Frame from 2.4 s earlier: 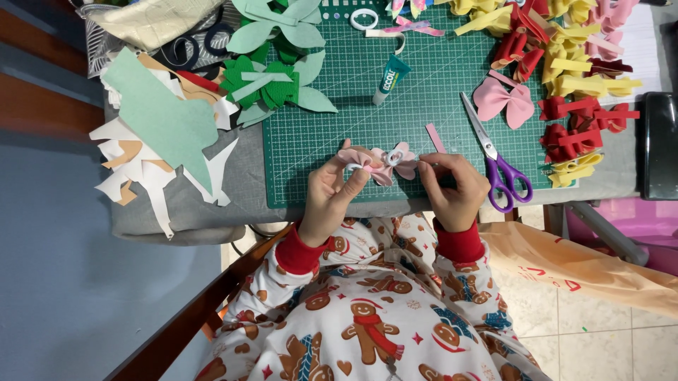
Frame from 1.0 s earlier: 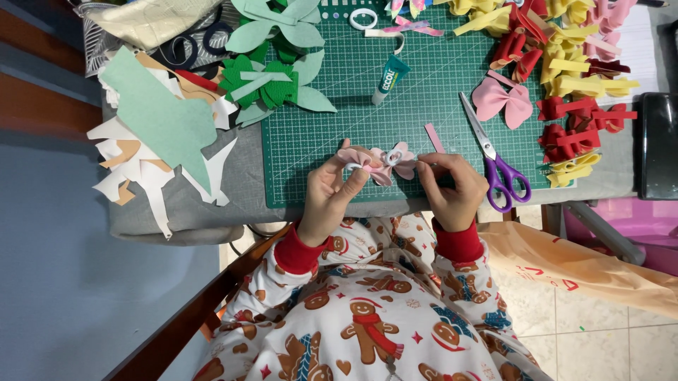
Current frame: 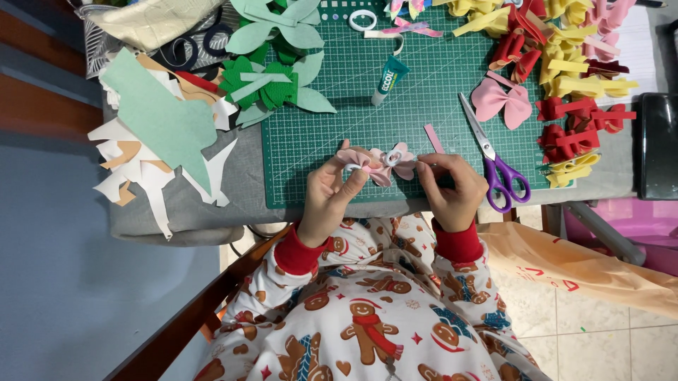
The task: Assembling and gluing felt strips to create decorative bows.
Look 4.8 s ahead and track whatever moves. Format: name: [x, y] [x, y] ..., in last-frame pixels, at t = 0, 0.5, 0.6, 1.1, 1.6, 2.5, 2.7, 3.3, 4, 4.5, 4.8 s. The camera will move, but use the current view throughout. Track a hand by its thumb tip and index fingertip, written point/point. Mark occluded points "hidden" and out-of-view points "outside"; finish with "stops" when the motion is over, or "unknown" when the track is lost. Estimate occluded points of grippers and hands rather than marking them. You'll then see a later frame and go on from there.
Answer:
pink felt bow with white elastic: [364, 165] [364, 166] [364, 166] [364, 166] [365, 166] [370, 167] [378, 171] [389, 184] [377, 191] [405, 162] [400, 160]
left hand: [364, 172]/[369, 172] [364, 172]/[370, 173] [364, 172]/[370, 173] [364, 173]/[371, 174] [365, 172]/[371, 175] [368, 174]/[375, 171] [377, 176]/[382, 176] [389, 194]/[393, 182] [384, 195]/[390, 193] [362, 188]/[364, 135] [378, 162]/[382, 154]
right hand: [421, 162]/[427, 158] [421, 162]/[427, 158] [422, 162]/[426, 158] [422, 162]/[428, 158] [422, 162]/[427, 158] [420, 171]/[427, 163] [392, 197]/[408, 175] [399, 189]/[415, 182] [426, 190]/[394, 170] [417, 178]/[443, 149] [412, 175]/[437, 147]

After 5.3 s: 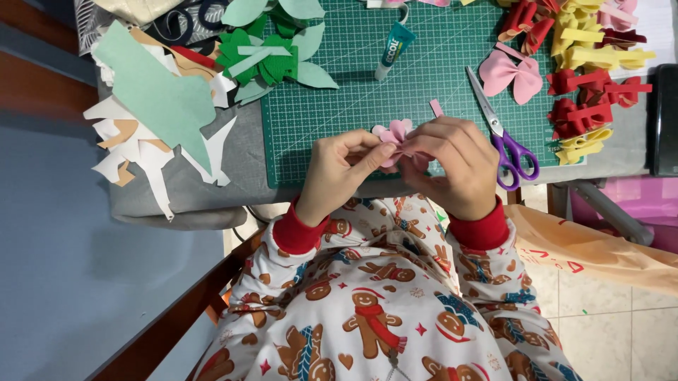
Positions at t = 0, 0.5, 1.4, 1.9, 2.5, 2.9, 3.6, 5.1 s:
small pink felt strip: [435, 108] [435, 108] [435, 108] [435, 108] [435, 108] [435, 108] [444, 120] hidden
teal glue tube: [395, 47] [395, 47] [395, 47] [395, 47] [395, 47] [395, 47] [395, 47] [469, 23]
left hand: [389, 149]/[390, 150] [390, 157]/[382, 154] [402, 157]/[396, 146] [367, 171]/[371, 146] [361, 175]/[365, 157] [392, 171]/[382, 136] [406, 158]/[399, 140] [396, 76]/[379, 58]
right hand: [406, 157]/[411, 143] [416, 165]/[443, 135] [427, 147]/[437, 124] [388, 135]/[378, 135] [564, 67]/[535, 77] [509, 96]/[525, 82] [446, 129]/[461, 112] [507, 15]/[505, 9]

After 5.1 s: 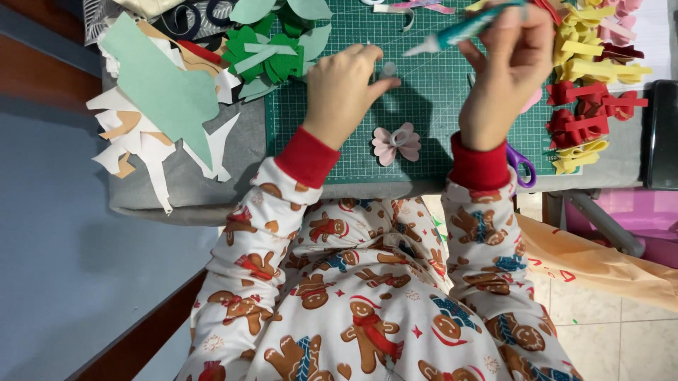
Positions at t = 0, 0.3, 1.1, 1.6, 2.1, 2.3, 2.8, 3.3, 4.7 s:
small pink felt strip: hidden [385, 101] [413, 142] [421, 149] [424, 153] [424, 154] [424, 154] [423, 154] [369, 131]
teal glue tube: [466, 29] [498, 72] [502, 102] [515, 134] [513, 147] [513, 147] [511, 150] [512, 149] [435, 48]
left hand: [393, 78]/[378, 60] [387, 98]/[378, 58] [409, 134]/[411, 124] [414, 144]/[415, 133] [414, 147]/[416, 136] [416, 148]/[417, 137] [419, 149]/[419, 137] [419, 149]/[418, 138] [365, 134]/[364, 128]
right hand: [504, 22]/[502, 16] [535, 65]/[511, 59] [540, 98]/[524, 84] [552, 140]/[541, 130] [544, 155]/[542, 142] [546, 154]/[548, 142] [543, 157]/[547, 145] [537, 164]/[547, 146] [440, 45]/[447, 36]

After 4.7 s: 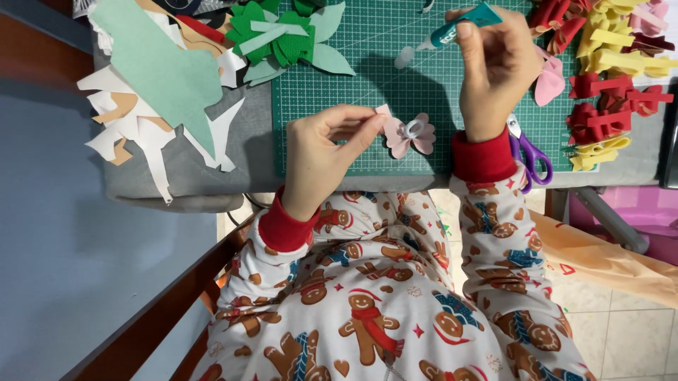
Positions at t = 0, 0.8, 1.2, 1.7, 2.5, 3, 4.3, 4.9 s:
pale pink felt bow with white elastic: [409, 134] [409, 134] [409, 134] [412, 128] [424, 135] [425, 136] [446, 133] [444, 131]
small pink felt strip: [386, 119] [418, 119] [448, 123] [464, 113] [469, 93] [490, 105] [470, 150] [469, 146]
teal glue tube: [458, 29] [431, 34] stops
left hand: [379, 121]/[378, 114] [407, 116]/[408, 106] [426, 131]/[433, 108] [405, 145]/[403, 121] [408, 136]/[421, 132] [412, 150]/[423, 141] [435, 149]/[440, 133] [431, 141]/[435, 130]
right hand: [463, 26]/[472, 16] [472, 77]/[467, 82] [453, 134]/[450, 135] [469, 129]/[473, 120] [455, 126]/[475, 90] [486, 125]/[497, 116] [453, 144]/[480, 142] [450, 146]/[481, 143]

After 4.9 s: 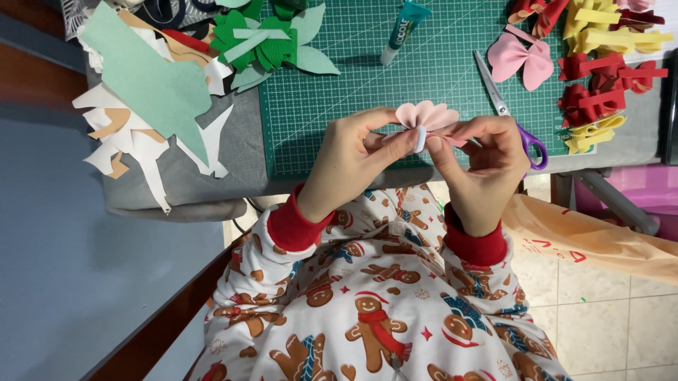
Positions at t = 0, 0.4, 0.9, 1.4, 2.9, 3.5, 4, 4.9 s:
pale pink felt bow with white elastic: [425, 126] [423, 125] [419, 129] [419, 132] [437, 146] stops
small pink felt strip: [452, 140] [447, 136] [445, 131] hidden [424, 125] [419, 127] [416, 138] [429, 137]
left hand: [412, 137]/[417, 126] [408, 135]/[414, 128] [407, 137]/[415, 134] [403, 141]/[413, 130] [422, 153]/[420, 144] [423, 148]/[420, 139] [422, 153]/[418, 142] [426, 146]/[410, 122]
right hand: [433, 140]/[464, 136] [434, 140]/[461, 130] [434, 138]/[457, 123] [424, 139]/[453, 134] [426, 151]/[431, 142] stops

